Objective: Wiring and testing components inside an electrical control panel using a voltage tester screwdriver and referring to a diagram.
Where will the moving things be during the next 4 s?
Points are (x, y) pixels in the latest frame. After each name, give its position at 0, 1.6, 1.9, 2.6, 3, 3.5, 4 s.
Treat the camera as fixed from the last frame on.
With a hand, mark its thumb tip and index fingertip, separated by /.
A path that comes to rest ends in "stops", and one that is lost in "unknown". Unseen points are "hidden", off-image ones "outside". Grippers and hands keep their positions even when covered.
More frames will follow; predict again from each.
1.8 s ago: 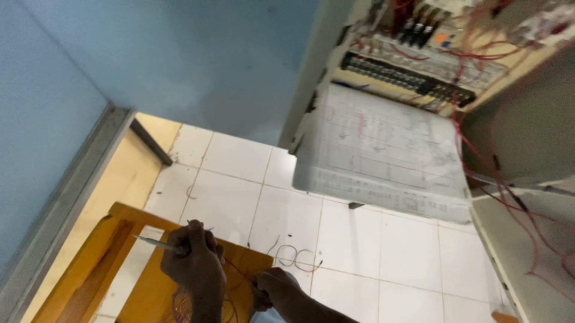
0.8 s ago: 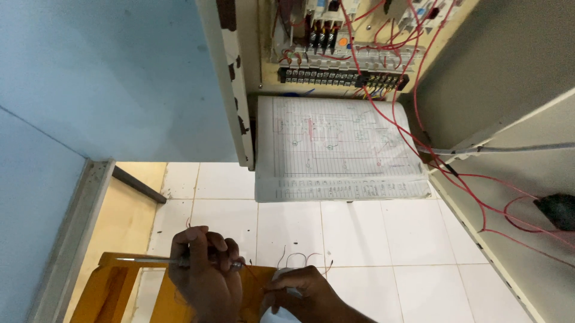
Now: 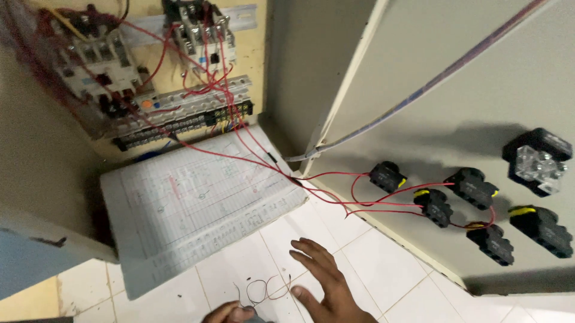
clear-handled voltage tester screwdriver: hidden hidden (338, 291) (396, 254) (407, 255) stops
short red wire: hidden (355, 257) (418, 264) (378, 258) (381, 257) (376, 268) (366, 271)
left hand: (243, 313)/(248, 311) (296, 274)/(290, 274) (343, 306)/(348, 289) (383, 272)/(395, 258) (394, 271)/(405, 257) (398, 278)/(410, 260) (411, 270)/(406, 256)
right hand: (292, 292)/(287, 259) (367, 258)/(361, 261) (424, 253)/(418, 253) (440, 213)/(418, 214) (434, 210)/(415, 212) (434, 213)/(417, 214) (433, 215)/(415, 216)

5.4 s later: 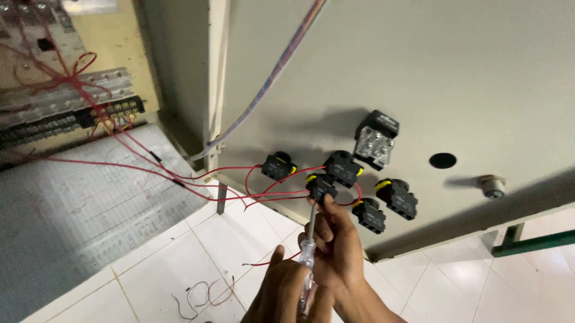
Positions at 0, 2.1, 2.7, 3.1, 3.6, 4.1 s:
clear-handled voltage tester screwdriver: (308, 247) (280, 320) (262, 237) (265, 280) (228, 293) (165, 286)
short red wire: (286, 259) (291, 266) (300, 261) (289, 245) (260, 248) (238, 305)
long red wire with black tape splice: (139, 169) (139, 169) (139, 169) (126, 174) (113, 181) (99, 175)
left hand: (297, 281)/(309, 275) (294, 290)/(276, 299) (285, 218)/(303, 206) (289, 239)/(285, 235) (247, 255)/(250, 247) (194, 260)/(201, 242)
right hand: (327, 196)/(312, 202) (332, 202)/(316, 205) (332, 206)/(315, 211) (298, 247)/(290, 218) (271, 245)/(250, 246) (230, 252)/(198, 252)

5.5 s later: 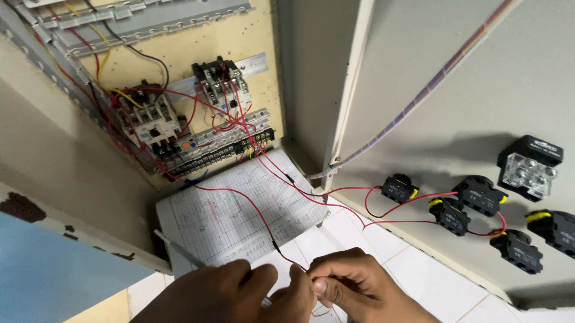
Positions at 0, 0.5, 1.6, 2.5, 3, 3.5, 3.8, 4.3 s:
clear-handled voltage tester screwdriver: (198, 263) hidden (258, 288) (173, 284) (174, 286) (174, 287) (185, 282) hidden
short red wire: (322, 307) (311, 310) (298, 308) (300, 292) (294, 297) (303, 306) (298, 306) (299, 302)
long red wire with black tape splice: (247, 197) (251, 195) (256, 180) (241, 184) (263, 182) (254, 175) (263, 173) (249, 180)
left hand: (271, 286)/(294, 275) (279, 297)/(277, 302) (290, 287)/(290, 293) (274, 292)/(277, 286) (275, 306)/(278, 311) (286, 298)/(297, 286) (274, 294)/(266, 314) (285, 283)/(292, 276)
right hand: (312, 282)/(305, 300) (306, 289)/(302, 293) (307, 289)/(299, 287) (305, 281)/(298, 282) (302, 291)/(293, 286) (307, 296)/(298, 291) (297, 294)/(293, 287) (308, 283)/(298, 273)

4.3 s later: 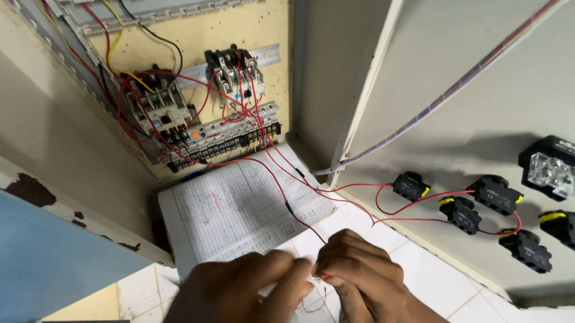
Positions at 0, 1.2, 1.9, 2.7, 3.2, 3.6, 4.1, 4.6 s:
clear-handled voltage tester screwdriver: hidden (361, 259) (376, 234) (391, 221) (392, 223) (395, 217) (412, 247) (441, 282)
short red wire: (318, 301) (414, 242) (431, 229) (360, 209) (361, 215) (358, 213) (403, 214) (403, 214)
long red wire with black tape splice: (270, 172) (284, 172) (288, 169) (287, 178) (286, 183) (285, 179) (284, 186) (284, 186)
left hand: (302, 280)/(309, 274) (402, 241)/(407, 230) (405, 230)/(409, 232) (422, 217)/(423, 218) (428, 221)/(428, 226) (438, 215)/(435, 220) (466, 238)/(467, 238) (443, 322)/(442, 303)
right hand: (330, 281)/(317, 271) (412, 248)/(403, 251) (445, 237)/(439, 237) (476, 242)/(488, 229) (466, 240)/(482, 229) (467, 236)/(474, 223) (450, 235)/(467, 223) (454, 232)/(465, 219)

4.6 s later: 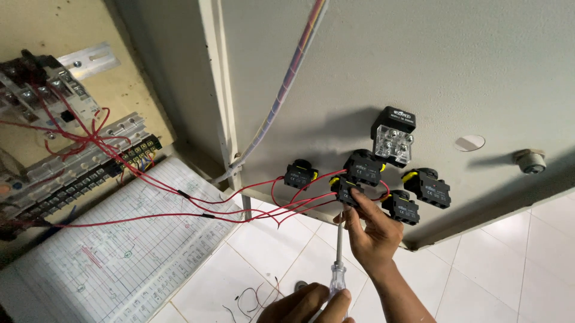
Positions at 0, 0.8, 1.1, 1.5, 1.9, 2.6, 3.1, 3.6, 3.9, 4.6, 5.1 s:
clear-handled voltage tester screwdriver: (338, 271) (334, 257) (339, 254) (340, 250) (342, 256) (337, 253) (340, 256) (342, 253) (336, 246) (335, 238) (340, 229)
left hand: (344, 313)/(342, 292) (348, 302)/(347, 298) (351, 285)/(337, 258) (348, 278)/(359, 264) (341, 284)/(350, 263) (342, 264)/(341, 265) (348, 275)/(334, 227) (348, 271)/(341, 224) (341, 259)/(333, 227) (339, 256)/(332, 224) (354, 288)/(334, 226)

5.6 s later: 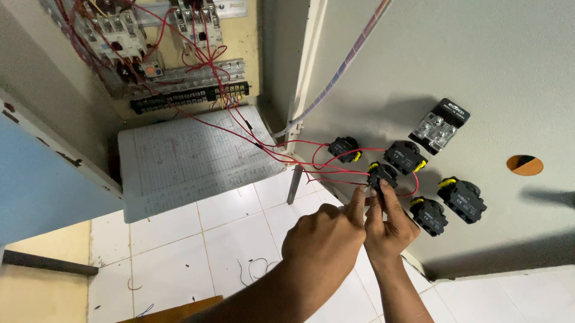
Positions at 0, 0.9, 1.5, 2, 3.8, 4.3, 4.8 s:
clear-handled voltage tester screwdriver: (365, 196) (281, 186) (282, 222) (274, 232) hidden hidden hidden
short red wire: (332, 173) (332, 178) (335, 195) (336, 211) (389, 169) (380, 160) (377, 161)
left hand: (346, 228)/(356, 188) (295, 187)/(287, 187) (308, 213)/(295, 217) (299, 227)/(289, 238) unknown
right hand: (378, 193)/(385, 183) (362, 199)/(387, 177) (312, 217)/(307, 211) (309, 226)/(311, 225) (367, 192)/(361, 179) (360, 170)/(355, 160) (364, 169)/(356, 156)

